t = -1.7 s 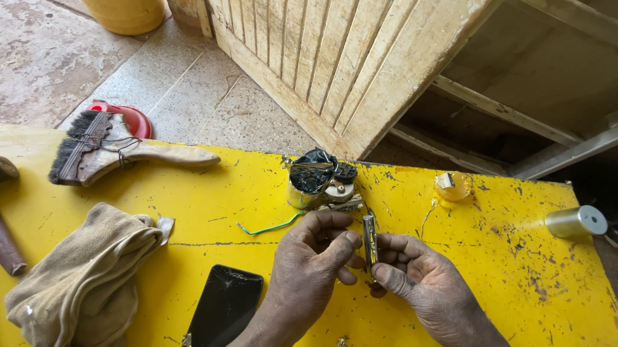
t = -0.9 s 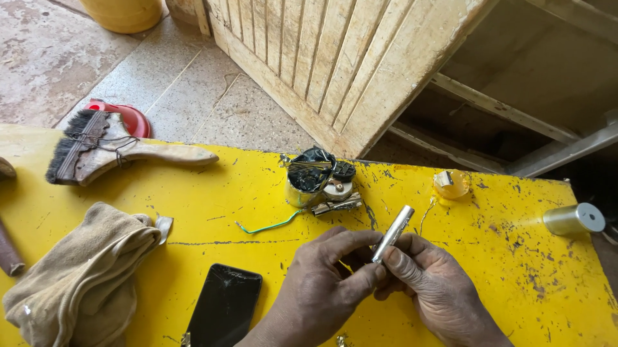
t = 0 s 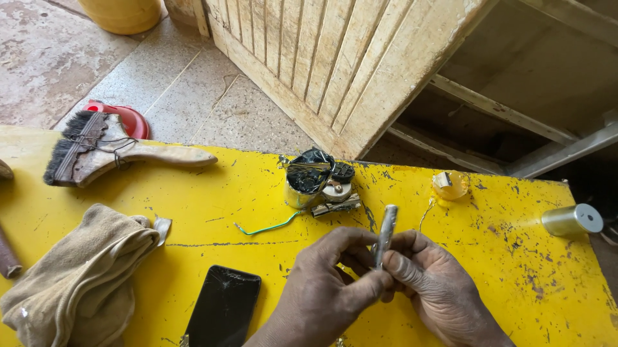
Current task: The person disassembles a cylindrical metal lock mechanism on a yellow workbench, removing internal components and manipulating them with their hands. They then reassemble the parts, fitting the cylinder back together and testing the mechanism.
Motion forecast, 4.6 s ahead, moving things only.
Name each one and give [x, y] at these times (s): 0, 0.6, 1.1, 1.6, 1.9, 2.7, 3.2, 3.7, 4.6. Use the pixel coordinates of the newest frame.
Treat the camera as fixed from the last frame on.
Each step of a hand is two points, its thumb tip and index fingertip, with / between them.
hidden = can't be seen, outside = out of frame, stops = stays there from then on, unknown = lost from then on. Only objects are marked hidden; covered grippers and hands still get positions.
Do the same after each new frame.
shiny metal cylinder core: [385, 238] [370, 251] [354, 263] [354, 261] [344, 253] [326, 257] [330, 262] stops
small metal blade tool: hidden [396, 260] [379, 259] [379, 257] [380, 231] [334, 246] [343, 247] stops
left hand: [390, 275]/[384, 251] [360, 244]/[361, 232] [345, 236]/[361, 214] [351, 249]/[358, 216] [346, 241]/[352, 210] [326, 258]/[329, 227] [329, 263]/[339, 233] [328, 262]/[342, 235] [331, 265]/[343, 237]
right hand: [387, 258]/[388, 248] [375, 272]/[384, 252] [379, 274]/[381, 263] [380, 264]/[381, 262] [380, 239]/[384, 241] [334, 254]/[330, 246] [344, 247]/[340, 240] stops

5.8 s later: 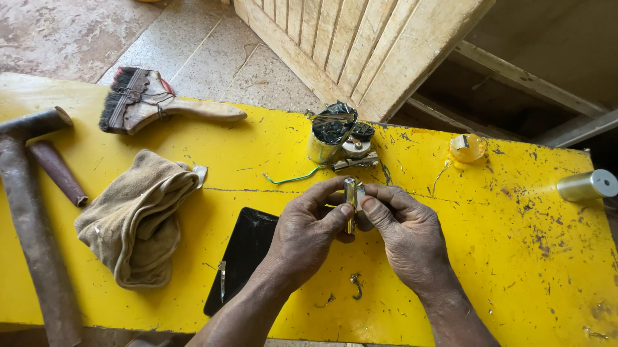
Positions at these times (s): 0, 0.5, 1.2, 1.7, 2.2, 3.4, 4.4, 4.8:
shiny metal cylinder core: [351, 205] [349, 208] [348, 205] [343, 203] [342, 199] [343, 341] outside outside
small metal blade tool: [361, 200] [362, 211] [362, 213] [354, 221] [353, 236] [362, 330] outside outside
left hand: [351, 205]/[357, 183] [346, 204]/[354, 184] [346, 200]/[352, 182] [338, 197]/[351, 184] [336, 195]/[343, 174] outside/[337, 344] outside outside
right hand: [365, 203]/[361, 189] [363, 208]/[359, 197] [362, 211]/[358, 204] [356, 224]/[350, 217] [353, 234]/[351, 230] [368, 326]/[361, 325] outside outside

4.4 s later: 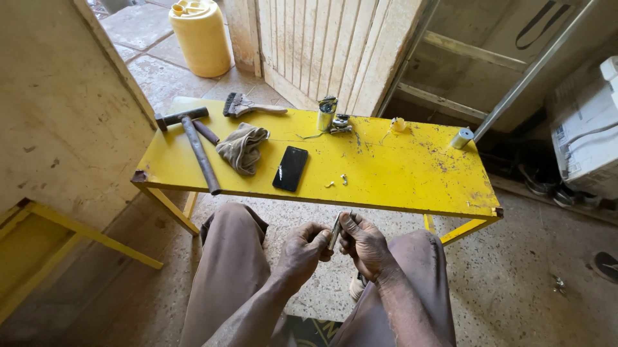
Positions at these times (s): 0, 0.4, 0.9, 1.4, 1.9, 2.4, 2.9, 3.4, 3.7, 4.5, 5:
shiny metal cylinder core: [335, 233] [331, 242] [334, 244] [329, 241] [334, 239] [331, 239] [346, 232] [331, 251] [331, 242] [324, 221] [322, 221]
small metal blade tool: [351, 218] [347, 224] [349, 228] [351, 230] [354, 226] [354, 229] [368, 226] [351, 242] [356, 233] [355, 228] [341, 215]
rolled silver outer sleeve: hidden hidden hidden hidden [326, 228] [321, 228] [304, 219] [297, 181] [315, 159] stops
left hand: [328, 232]/[333, 237] [336, 235]/[335, 233] [328, 236]/[332, 236] [320, 232]/[326, 233] [323, 239]/[325, 221] [324, 234]/[325, 224] [302, 222]/[298, 209] [299, 178]/[298, 177] [282, 185]/[287, 159] [327, 230]/[334, 220] [317, 229]/[322, 198]
right hand: [343, 216]/[340, 220] [337, 220]/[337, 226] [337, 224]/[335, 228] [337, 221]/[337, 233] [336, 218]/[339, 230] [328, 231]/[336, 215] [348, 223]/[346, 214] [329, 237]/[330, 231] [329, 230]/[337, 224] [355, 208]/[339, 210] [339, 216]/[339, 210]

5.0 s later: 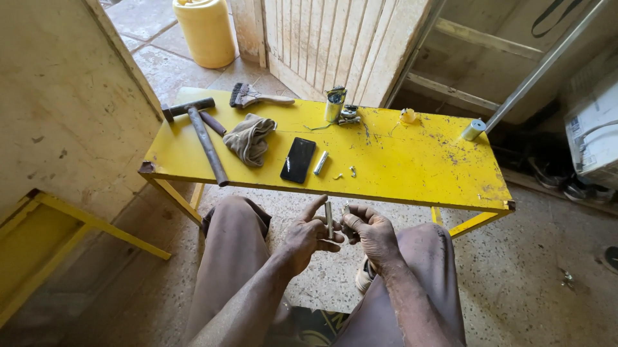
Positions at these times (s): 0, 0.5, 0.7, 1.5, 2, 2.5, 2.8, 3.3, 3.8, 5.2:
small metal blade tool: [348, 214] [349, 218] [351, 217] [352, 218] [348, 221] [340, 234] [339, 232] [341, 229] stops
left hand: [324, 228]/[328, 198] [330, 223]/[333, 200] [328, 220]/[332, 198] [330, 221]/[328, 195] [323, 212]/[327, 199] [322, 210]/[323, 198] [324, 210]/[325, 196] [329, 218]/[333, 195] [330, 215]/[331, 195] [330, 213]/[330, 193]
right hand: [345, 215]/[345, 210] [348, 210]/[349, 207] [350, 209]/[350, 207] [352, 209]/[351, 202] [345, 213]/[345, 206] [336, 230]/[337, 222] [337, 228]/[338, 219] [340, 225]/[340, 217] [340, 225]/[341, 216] [340, 219]/[340, 212]

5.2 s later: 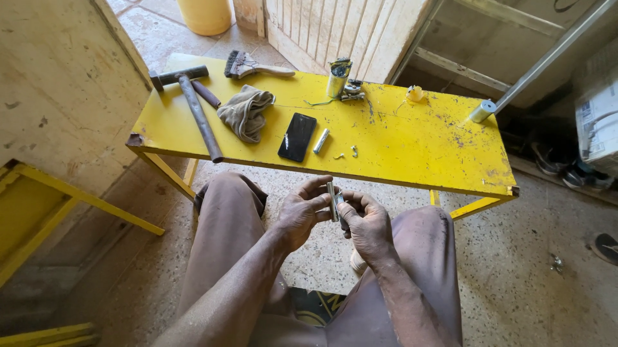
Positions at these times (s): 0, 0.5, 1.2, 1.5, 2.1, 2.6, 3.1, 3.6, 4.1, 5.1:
small metal blade tool: [342, 209] [342, 206] [347, 205] [346, 208] [343, 214] [341, 219] [361, 240] [356, 214] [361, 217] [359, 220]
left hand: [329, 196]/[331, 176] [333, 199]/[335, 178] [337, 202]/[341, 182] [335, 200]/[338, 181] [330, 196]/[333, 179] [329, 196]/[331, 179] [325, 194]/[323, 172] [327, 190]/[328, 172] [333, 195]/[335, 189] [331, 200]/[332, 201]
right hand: [340, 203]/[341, 196] [341, 201]/[342, 193] [347, 200]/[348, 193] [344, 204]/[344, 196] [343, 213]/[339, 205] [342, 218]/[335, 210] [352, 213]/[348, 209] [333, 213]/[330, 208] [333, 211]/[337, 209] [343, 207]/[340, 215]

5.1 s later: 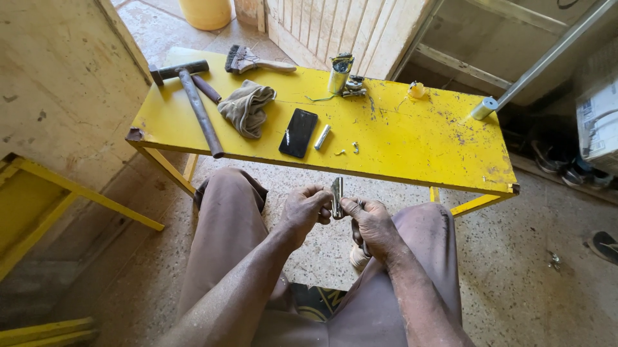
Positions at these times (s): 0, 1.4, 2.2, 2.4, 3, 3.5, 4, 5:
shiny metal cylinder core: [339, 198] [336, 195] [343, 190] [344, 190] [343, 190] [342, 191] [345, 194] [366, 188]
small metal blade tool: [360, 216] [359, 212] [365, 206] [365, 207] [365, 207] [364, 207] [364, 207] [376, 211]
right hand: [344, 202]/[341, 210] [333, 204]/[336, 199] [339, 201]/[342, 194] [340, 199]/[342, 194] [340, 202]/[343, 195] [341, 201]/[342, 193] [336, 198]/[338, 198] [367, 190]/[362, 182]

